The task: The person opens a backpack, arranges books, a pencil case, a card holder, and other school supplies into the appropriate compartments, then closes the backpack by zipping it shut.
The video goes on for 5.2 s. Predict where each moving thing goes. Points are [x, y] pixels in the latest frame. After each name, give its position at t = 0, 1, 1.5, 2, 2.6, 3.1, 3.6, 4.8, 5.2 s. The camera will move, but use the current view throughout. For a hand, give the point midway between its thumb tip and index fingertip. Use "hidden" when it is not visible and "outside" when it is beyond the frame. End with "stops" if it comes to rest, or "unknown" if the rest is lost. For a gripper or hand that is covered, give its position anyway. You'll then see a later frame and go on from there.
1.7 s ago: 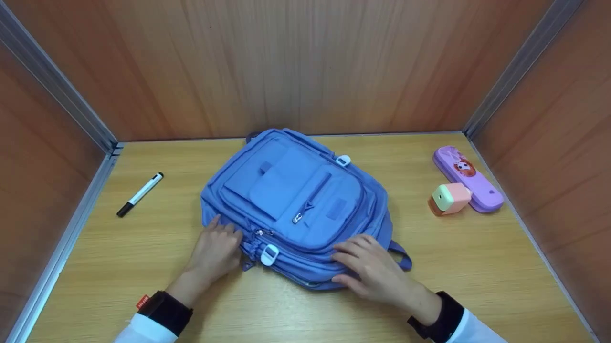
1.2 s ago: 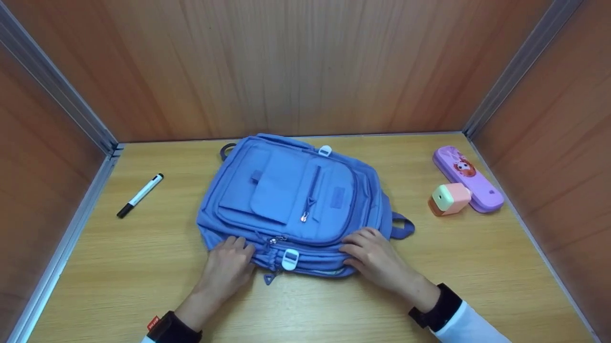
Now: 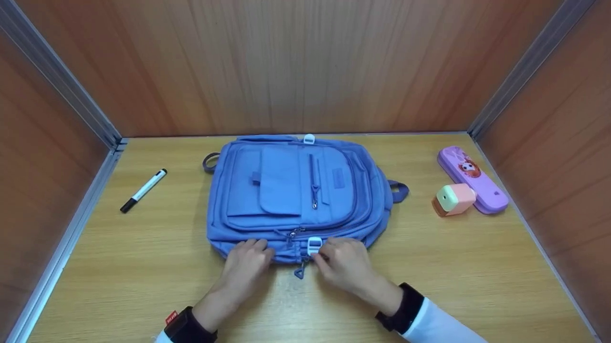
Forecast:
blue backpack: [299, 197] [298, 198] [299, 198] [298, 198] [293, 197] [289, 197] [287, 196] [287, 203] [286, 208]
left hand: [259, 256] [260, 256] [261, 256] [260, 255] [242, 252] [230, 245] [233, 236] [307, 270] [284, 274]
right hand: [315, 257] [309, 269] [320, 271] [333, 264] [363, 261] [374, 255] [365, 260] [362, 277] [366, 276]

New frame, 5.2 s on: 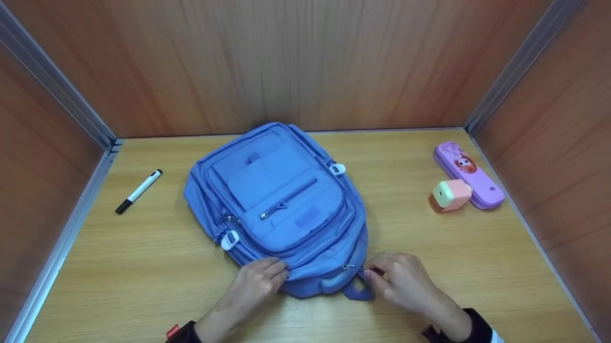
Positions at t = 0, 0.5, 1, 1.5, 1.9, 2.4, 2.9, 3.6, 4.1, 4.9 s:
left hand: [280, 272] [258, 269] [244, 259] [267, 267] [309, 263] [293, 269] [287, 269] [276, 273] [251, 272] [291, 265]
right hand: [361, 274] [359, 275] [358, 275] [348, 281] [340, 286] [359, 264] [371, 233] [365, 205] [365, 207] [330, 248]

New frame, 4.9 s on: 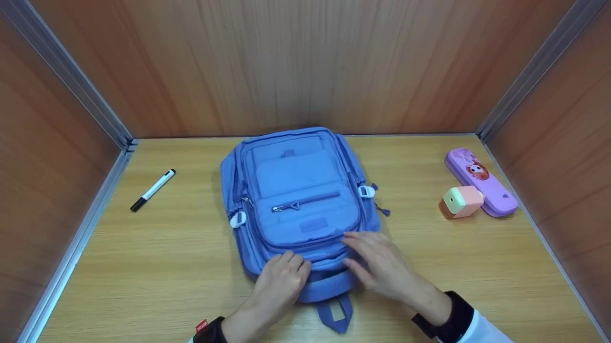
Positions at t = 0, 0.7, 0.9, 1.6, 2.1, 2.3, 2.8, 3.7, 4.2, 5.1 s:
blue backpack: [298, 210] [306, 209] [307, 209] [309, 206] [307, 203] [308, 201] [308, 198] stops
left hand: [299, 267] [279, 234] [247, 214] [231, 213] [231, 234] [236, 242] [253, 254] [259, 254] stops
right hand: [338, 252] [341, 262] [345, 260] [358, 251] [357, 252] [344, 265] [350, 248] [319, 234] [289, 242] [315, 234]

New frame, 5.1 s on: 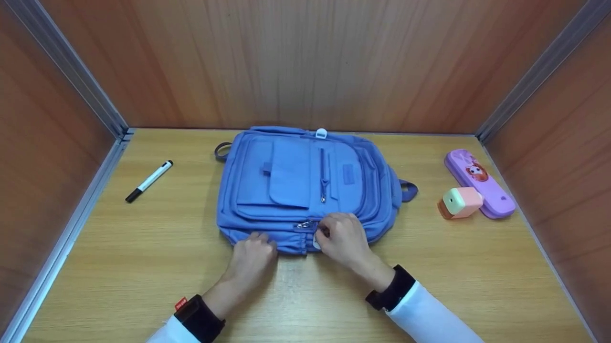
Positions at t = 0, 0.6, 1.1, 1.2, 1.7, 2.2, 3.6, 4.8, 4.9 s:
left hand: [259, 250] [259, 249] [259, 250] [259, 250] [260, 250] [258, 250] [228, 228] [309, 240] [306, 242]
right hand: [315, 231] [327, 228] [320, 230] [319, 229] [315, 229] [315, 227] [351, 235] [333, 255] [335, 254]

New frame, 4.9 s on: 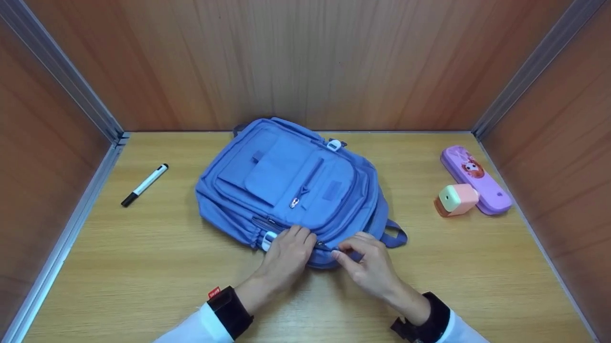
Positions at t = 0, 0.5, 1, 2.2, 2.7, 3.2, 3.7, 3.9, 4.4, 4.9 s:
blue backpack: [291, 192] [287, 197] [285, 202] [287, 205] [287, 208] [287, 210] [287, 211] [287, 211] [291, 213] [302, 209]
left hand: [301, 243] [279, 249] [256, 253] [313, 247] [301, 255] [294, 261] [288, 265] [286, 266] [290, 269] [287, 253]
right hand: [330, 254] [348, 249] [353, 250] [351, 262] [364, 257] [368, 240] [367, 213] [368, 203] [366, 181] [377, 178]

